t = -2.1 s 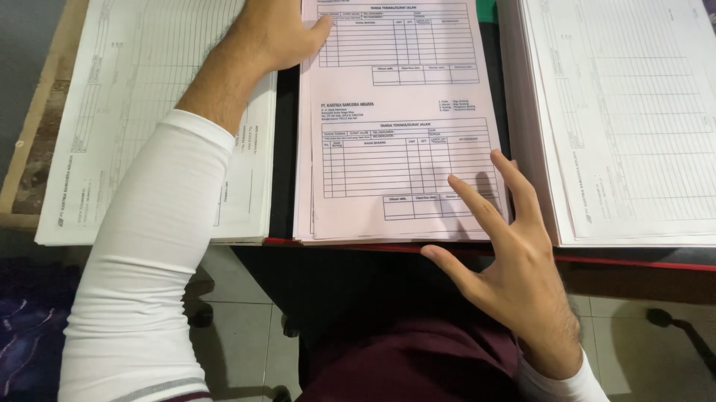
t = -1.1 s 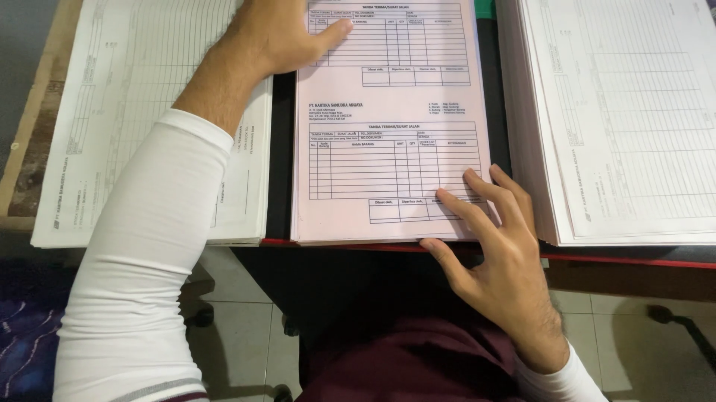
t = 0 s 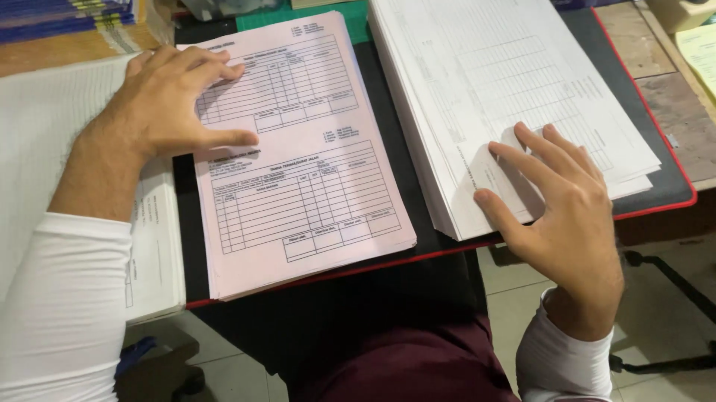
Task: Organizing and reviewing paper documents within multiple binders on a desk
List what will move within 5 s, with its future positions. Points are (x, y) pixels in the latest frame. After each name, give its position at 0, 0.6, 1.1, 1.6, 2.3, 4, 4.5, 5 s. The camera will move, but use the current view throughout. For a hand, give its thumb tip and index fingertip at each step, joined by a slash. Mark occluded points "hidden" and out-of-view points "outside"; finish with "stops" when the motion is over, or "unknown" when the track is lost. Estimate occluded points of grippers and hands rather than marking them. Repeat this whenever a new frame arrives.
white lined table form: (503, 95) (508, 94) (467, 99) (307, 164) (28, 255) (49, 208) stops
pink stock issue note: hidden (466, 108) (466, 108) (466, 108) (466, 108) (466, 108) (513, 118) (468, 153)
left hand: (254, 147)/(239, 69) (253, 91)/(238, 45) (490, 136)/(523, 148) (302, 253)/(288, 257) outside (166, 341)/(107, 309) (141, 376)/(34, 360) (314, 271)/(311, 290)
right hand: (479, 195)/(492, 145) (508, 173)/(510, 137) (488, 217)/(525, 168) (440, 251)/(407, 238) (151, 298)/(116, 318) (481, 228)/(495, 189) (545, 225)/(521, 227) (536, 245)/(515, 286)

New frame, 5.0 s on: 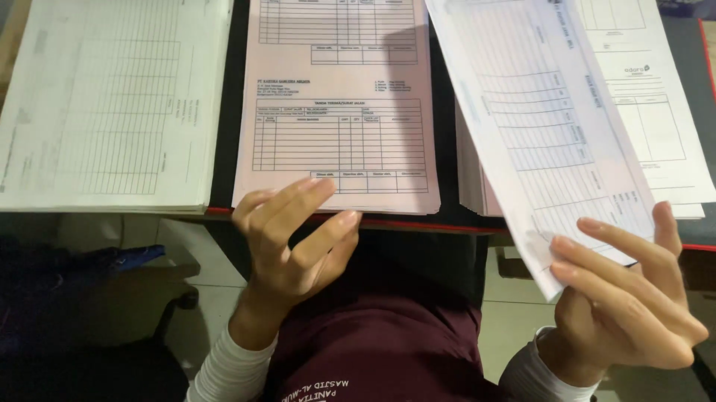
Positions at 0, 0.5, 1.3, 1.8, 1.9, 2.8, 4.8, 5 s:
pink stock issue note: (543, 128) (462, 172) (324, 145) (353, 163) (355, 150) (346, 100) (31, 110) (28, 113)
left hand: (351, 207)/(348, 219) (327, 159)/(316, 164) (278, 234)/(271, 250) (334, 262)/(302, 271) (331, 251)/(325, 256) (336, 251)/(300, 186) unknown
right hand: (593, 237)/(556, 273) (586, 289)/(593, 292) (483, 208)/(506, 206) (406, 190)/(396, 204) (423, 176)/(409, 179) (406, 241)/(363, 221) (59, 249)/(64, 217) (48, 245)/(62, 208)

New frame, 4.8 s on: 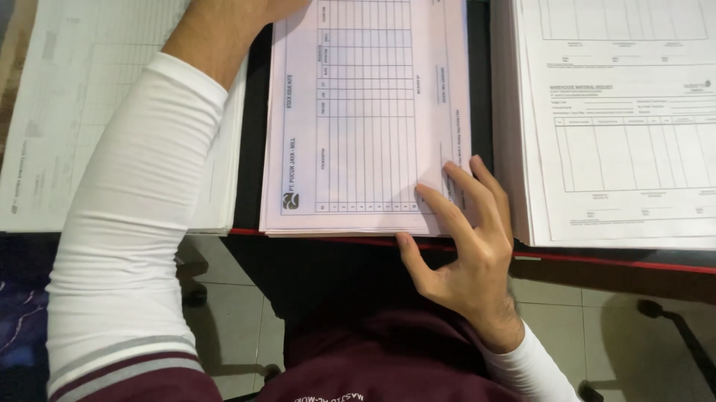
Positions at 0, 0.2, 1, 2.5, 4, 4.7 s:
pink stock issue note: (369, 89) (378, 89) outside stops
white warehouse material request form: (626, 84) (626, 84) outside outside outside outside
right hand: (401, 227)/(422, 192) (404, 222)/(427, 182) (538, 138)/(565, 105) outside outside outside

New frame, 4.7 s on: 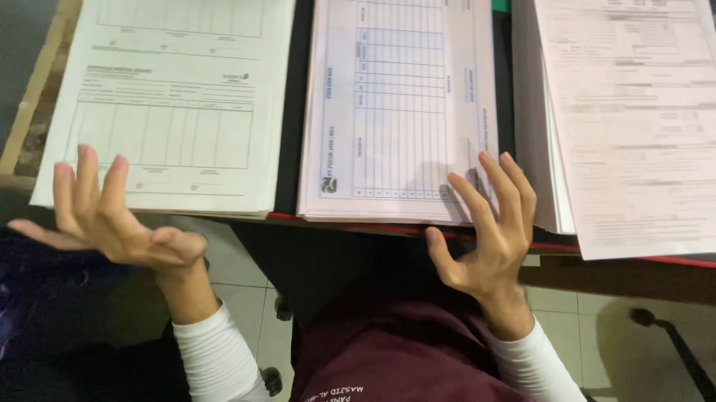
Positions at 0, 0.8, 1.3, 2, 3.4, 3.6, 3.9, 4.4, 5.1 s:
pink densely printed form: (638, 106) (627, 110) outside outside outside outside (690, 156) stops
left hand: (160, 246)/(126, 162) (348, 208)/(352, 194) (540, 274)/(543, 250) outside unknown
right hand: (428, 224)/(453, 178) (615, 241)/(594, 229) outside outside outside outside outside outside outside

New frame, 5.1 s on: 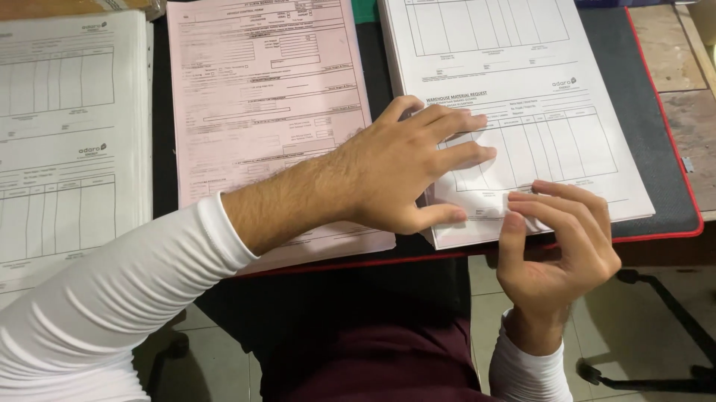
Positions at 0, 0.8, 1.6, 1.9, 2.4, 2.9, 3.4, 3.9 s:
white warehouse material request form: (503, 92) (315, 175) outside outside outside outside outside outside
left hand: (464, 220)/(491, 154) (274, 267)/(264, 276) outside outside outside outside (192, 343)/(185, 297) (449, 218)/(467, 153)
right hand: (518, 204)/(512, 208) (426, 235)/(428, 253) (273, 249)/(266, 246) (278, 260)/(283, 247) (267, 269)/(283, 246) (295, 304)/(300, 288) (445, 218)/(472, 171) (467, 207)/(495, 157)

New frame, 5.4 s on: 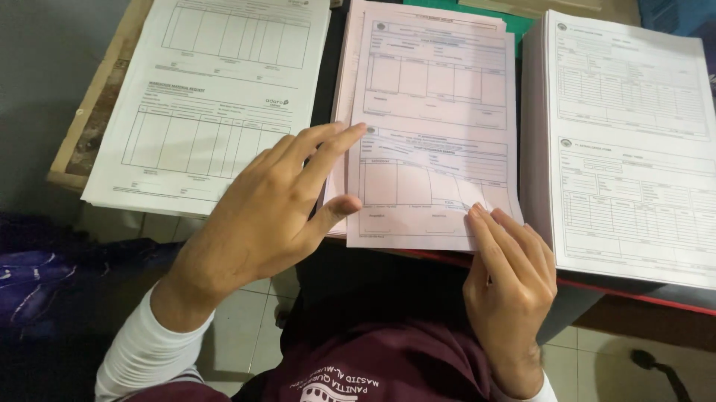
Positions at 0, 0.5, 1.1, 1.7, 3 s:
pink form with round logos: (434, 134) (432, 115) (426, 119) (435, 118) (435, 118)
white grid form with round logos: (634, 140) (634, 140) (634, 140) (634, 140) (617, 156)
left hand: (363, 208)/(361, 127) (382, 25)/(338, 32) (385, 21)/outside (601, 264)/(652, 187) (587, 203)/(565, 239)
right hand: (488, 224)/(468, 218) (481, 249)/(462, 207) (467, 246)/(474, 215) (675, 308)/(670, 292) (678, 270)/(690, 269)

